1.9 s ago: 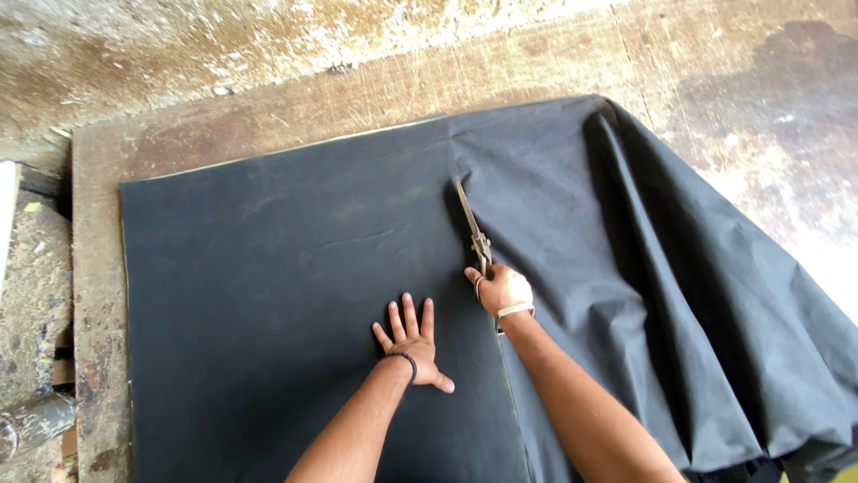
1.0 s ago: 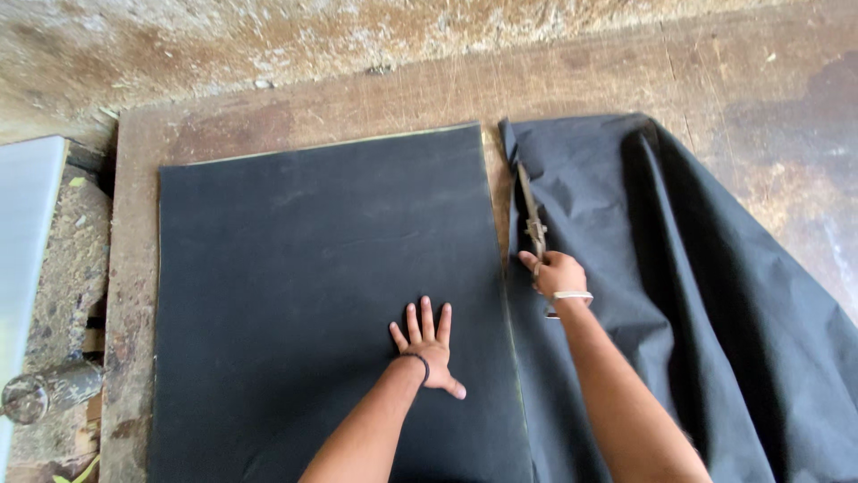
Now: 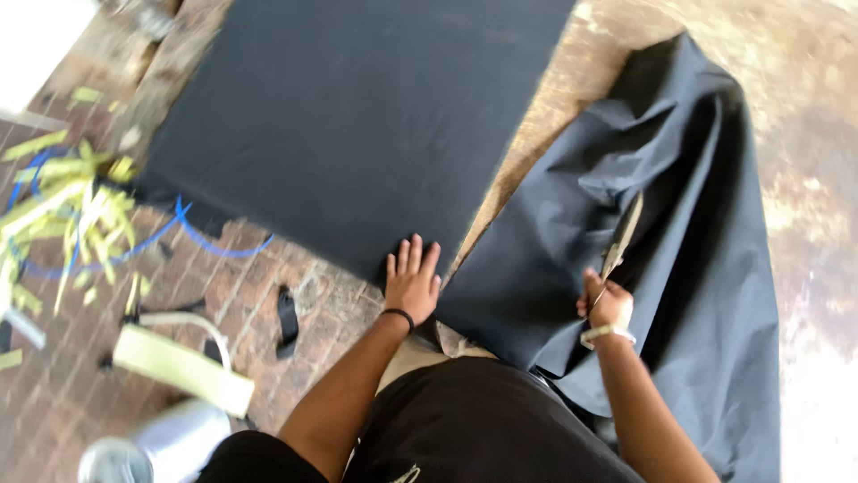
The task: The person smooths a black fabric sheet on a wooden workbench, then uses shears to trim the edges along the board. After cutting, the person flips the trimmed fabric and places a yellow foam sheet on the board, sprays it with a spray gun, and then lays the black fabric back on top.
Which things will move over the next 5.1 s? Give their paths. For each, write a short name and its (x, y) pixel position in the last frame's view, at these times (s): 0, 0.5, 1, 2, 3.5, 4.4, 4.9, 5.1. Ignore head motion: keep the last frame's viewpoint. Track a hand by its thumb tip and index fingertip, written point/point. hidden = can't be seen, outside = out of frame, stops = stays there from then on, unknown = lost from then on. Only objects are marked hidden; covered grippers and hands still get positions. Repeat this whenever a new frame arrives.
large metal shears: (614, 255) (495, 321) (492, 337) (451, 328) (306, 273) (236, 240) (227, 236) (226, 235)
large loose black fabric: (650, 255) (614, 221) stops
left hand: (436, 276)/(433, 244) (428, 326)/(415, 310) (438, 319)/(424, 317) (440, 337)/(438, 344) (262, 278)/(245, 243) (257, 299)/(246, 251) (258, 303)/(259, 260) (260, 304)/(259, 259)
right hand: (588, 269)/(584, 288) (505, 351)/(520, 354) (506, 366)/(529, 369) (466, 356)/(488, 360) (313, 295)/(334, 300) (246, 261)/(270, 261) (237, 254)/(259, 258) (234, 254)/(258, 254)

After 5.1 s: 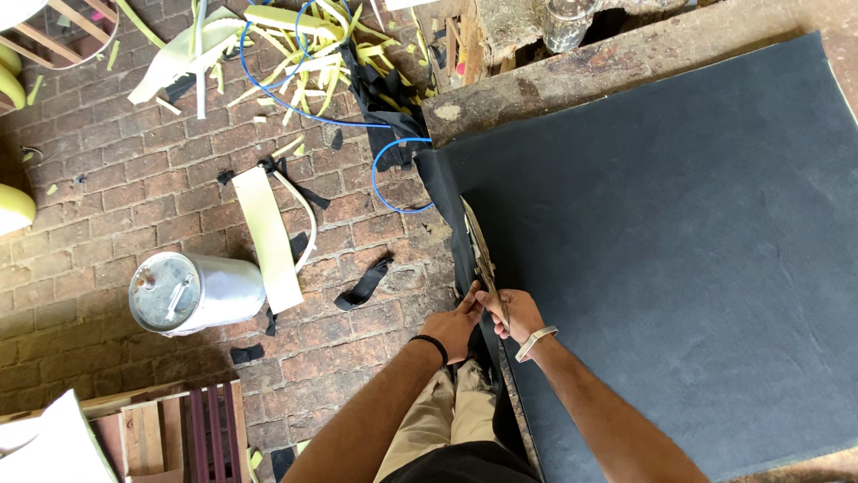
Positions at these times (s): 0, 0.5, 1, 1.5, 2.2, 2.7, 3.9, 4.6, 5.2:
large metal shears: (485, 267) (470, 245) (450, 198) (480, 210) (428, 196) (398, 178) (468, 148) (435, 114) outside
left hand: (452, 345)/(480, 301) (452, 348)/(479, 295) (449, 347)/(479, 298) (437, 223)/(439, 214) (473, 160)/(469, 161) (480, 167)/(475, 169) (456, 162)/(453, 162) (432, 108)/(414, 111) (417, 80)/(433, 74)
right hand: (478, 291)/(496, 311) (464, 261)/(474, 284) (446, 229)/(458, 249) (471, 243)/(475, 267) (415, 224)/(405, 244) (382, 201)/(370, 214) (447, 175)/(432, 190) (414, 154)/(407, 172) (481, 31)/(485, 45)

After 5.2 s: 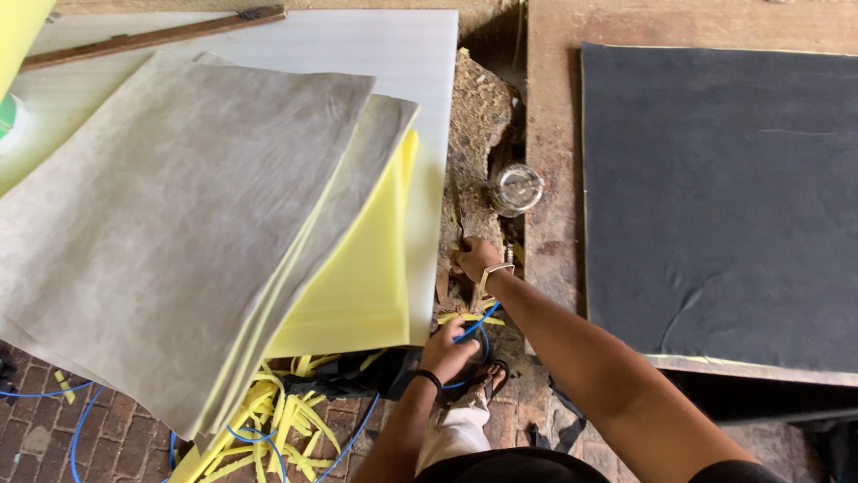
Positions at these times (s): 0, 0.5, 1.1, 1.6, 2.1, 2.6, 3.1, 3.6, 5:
large metal shears: (460, 236) (488, 210) stops
black fabric-covered foam panel: (737, 201) (737, 201) (737, 201) (687, 205) (716, 235) outside outside outside outside
left hand: (472, 343)/(456, 319) (530, 319)/(531, 311) (617, 323)/(591, 301) (610, 291)/(599, 297) (588, 141)/(586, 151) outside outside outside outside
right hand: (450, 254)/(458, 255) (596, 300)/(598, 294) (678, 350)/(685, 359) (712, 323)/(689, 322) (783, 368)/(814, 361) outside outside outside outside

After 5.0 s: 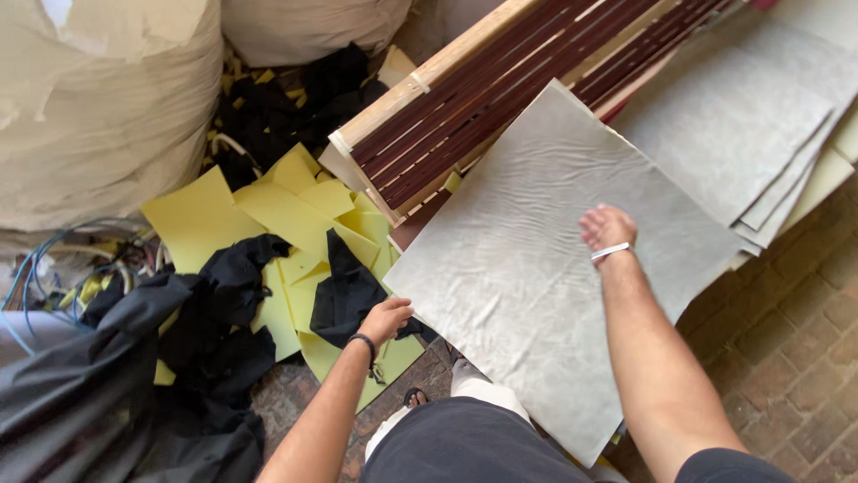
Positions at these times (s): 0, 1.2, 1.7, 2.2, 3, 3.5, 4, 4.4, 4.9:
left hand: (409, 310)/(408, 303) outside outside outside unknown
right hand: (600, 207)/(600, 204) outside outside outside outside outside outside outside outside

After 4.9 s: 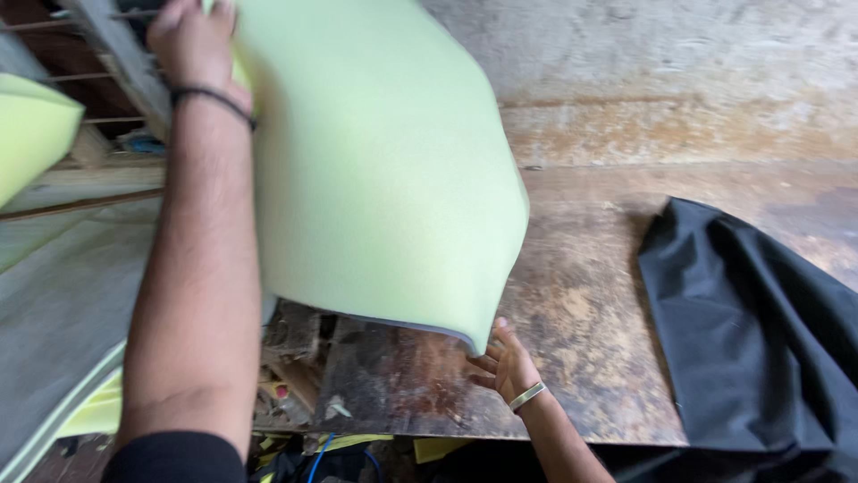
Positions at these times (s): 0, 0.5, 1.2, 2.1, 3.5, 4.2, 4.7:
large loose black fabric: (751, 329) (751, 329) (751, 329) (838, 382) (850, 380) hidden hidden
yellow foam sheet with gray backing: (375, 174) (511, 302) (495, 300) (541, 311) stops
left hand: (230, 10)/outside (386, 292)/(369, 268) (372, 333)/(373, 316) (627, 444)/(620, 397) (515, 458)/(505, 437) (359, 422)/(360, 419) (328, 369)/(315, 336)
right hand: (503, 321)/(487, 331) (619, 402)/(652, 405) (617, 437)/(639, 435) (795, 461)/(800, 471) (605, 427)/(597, 408) (435, 391)/(436, 353) (422, 402)/(428, 353)

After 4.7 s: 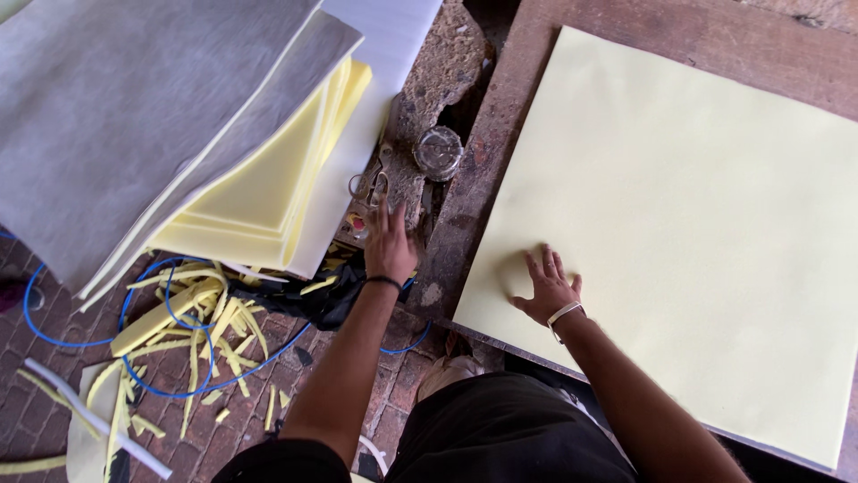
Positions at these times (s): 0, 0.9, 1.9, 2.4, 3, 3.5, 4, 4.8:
tiny pale scrap: hidden hidden hidden (380, 238) (423, 261) (466, 267) (502, 263) (541, 281)
left hand: (409, 240)/(398, 201) (376, 194)/(369, 184) (366, 200)/(369, 203) (336, 194)/(374, 186) (369, 226)/(409, 192) (436, 234)/(462, 204) (463, 251)/(484, 211) (538, 291)/(536, 259)
right hand: (509, 302)/(526, 250) (510, 302)/(525, 248) (510, 305)/(525, 251) (511, 303)/(527, 249) (443, 334)/(429, 269) (470, 332)/(468, 266) (513, 313)/(499, 270) (551, 278)/(541, 281)

